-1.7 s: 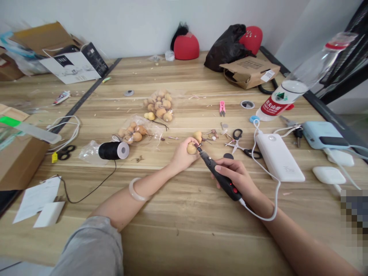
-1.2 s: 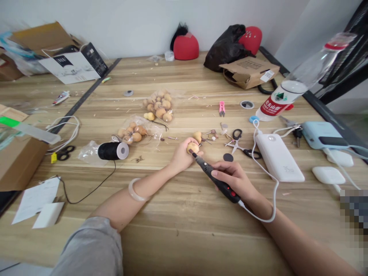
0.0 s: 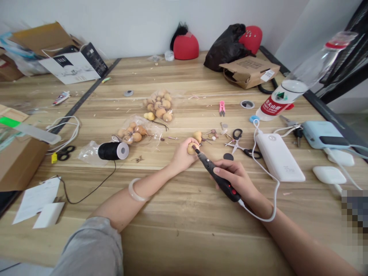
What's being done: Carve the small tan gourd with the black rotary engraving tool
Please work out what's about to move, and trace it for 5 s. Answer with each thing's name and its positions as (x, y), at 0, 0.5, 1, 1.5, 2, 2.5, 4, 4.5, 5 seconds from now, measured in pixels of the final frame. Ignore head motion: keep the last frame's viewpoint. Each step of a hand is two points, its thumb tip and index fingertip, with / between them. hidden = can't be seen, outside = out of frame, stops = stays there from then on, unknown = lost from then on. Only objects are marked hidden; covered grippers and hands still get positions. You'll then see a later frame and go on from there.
small tan gourd: (191, 149) (191, 149) (191, 149) (191, 149) (191, 150) (193, 145) (183, 142) stops
black rotary engraving tool: (219, 177) (220, 175) (220, 176) (220, 176) (219, 177) (224, 167) (223, 160) (220, 164) (220, 162)
left hand: (204, 154)/(198, 148) (201, 155)/(197, 148) (201, 155)/(198, 148) (201, 155)/(198, 148) (203, 154)/(198, 148) (206, 154)/(198, 146) (199, 144)/(188, 141) (193, 141)/(184, 144) (198, 141)/(188, 140)
right hand: (211, 169)/(209, 172) (213, 167)/(210, 169) (212, 168)/(210, 171) (212, 169)/(210, 171) (212, 169)/(210, 171) (221, 158)/(218, 166) (221, 151)/(219, 155) (218, 160)/(218, 161) (220, 159)/(218, 161)

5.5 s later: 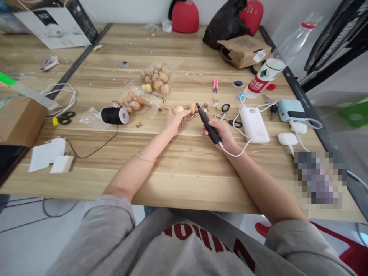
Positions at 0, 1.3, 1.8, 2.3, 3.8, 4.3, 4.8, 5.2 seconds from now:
right hand: (208, 122)/(207, 125) (209, 123)/(206, 125) (208, 122)/(206, 125) (208, 123)/(206, 125) (208, 123)/(206, 126) (208, 123)/(206, 126) (205, 126)/(201, 128) (205, 127)/(200, 127)

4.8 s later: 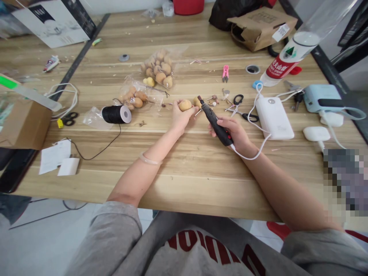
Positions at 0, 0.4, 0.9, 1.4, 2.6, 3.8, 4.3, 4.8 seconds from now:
left hand: (198, 109)/(185, 102) (200, 113)/(193, 105) (196, 113)/(189, 102) (199, 113)/(194, 104) stops
right hand: (216, 122)/(211, 124) (215, 124)/(209, 123) (214, 124)/(207, 125) (216, 123)/(210, 124) (210, 129)/(203, 125) stops

